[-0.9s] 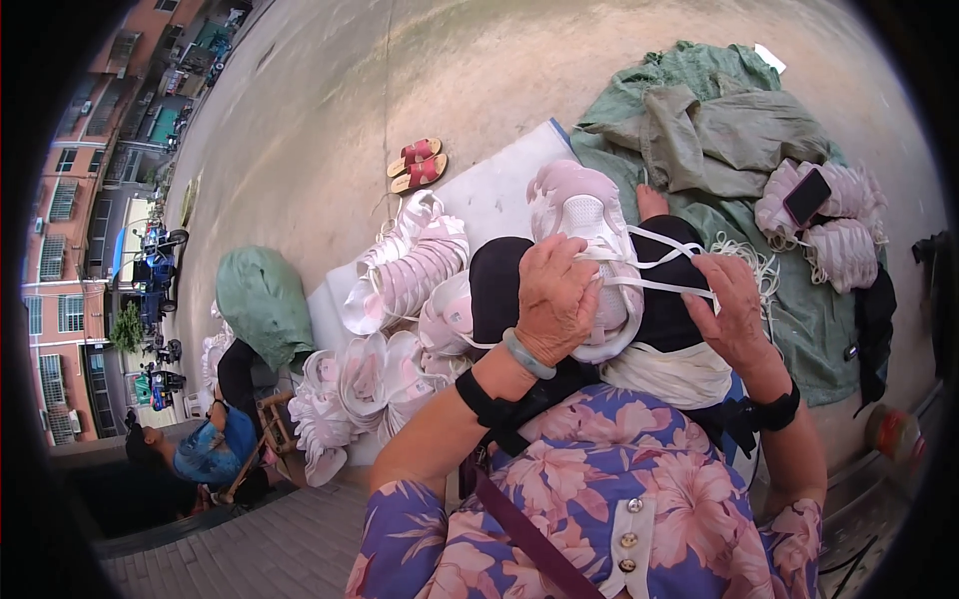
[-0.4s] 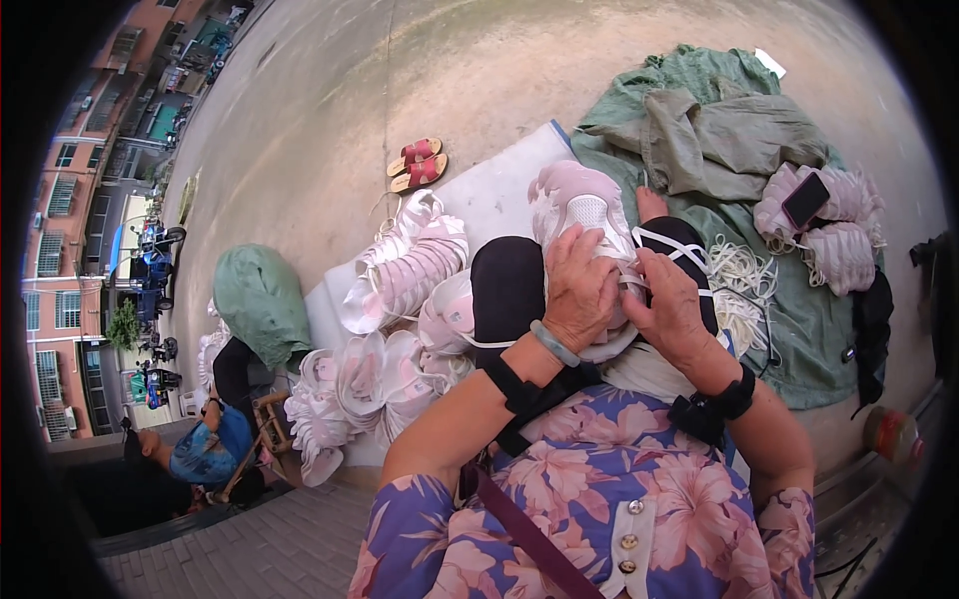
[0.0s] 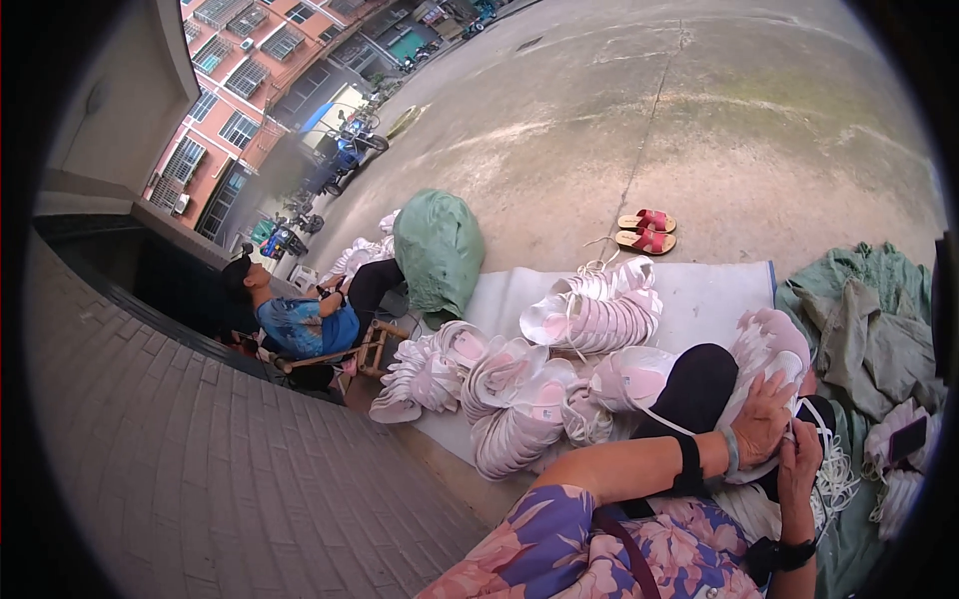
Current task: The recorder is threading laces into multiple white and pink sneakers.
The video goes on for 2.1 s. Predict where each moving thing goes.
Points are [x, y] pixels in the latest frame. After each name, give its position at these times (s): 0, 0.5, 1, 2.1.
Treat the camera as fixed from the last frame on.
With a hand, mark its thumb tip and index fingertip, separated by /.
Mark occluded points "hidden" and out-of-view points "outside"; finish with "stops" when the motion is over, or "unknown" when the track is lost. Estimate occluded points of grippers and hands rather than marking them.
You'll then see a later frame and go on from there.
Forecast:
white and pink sneaker upper: [764, 382] [774, 387] [763, 399] [763, 403]
white shoelace: [788, 425] [802, 409] [711, 404] [735, 429]
left hand: [783, 426]/[782, 415] [794, 440]/[804, 417] [573, 378]/[570, 370] [683, 434]/[675, 436]
right hand: [790, 441]/[792, 422] [804, 441]/[812, 412] [774, 445]/[799, 415] [801, 409]/[786, 407]

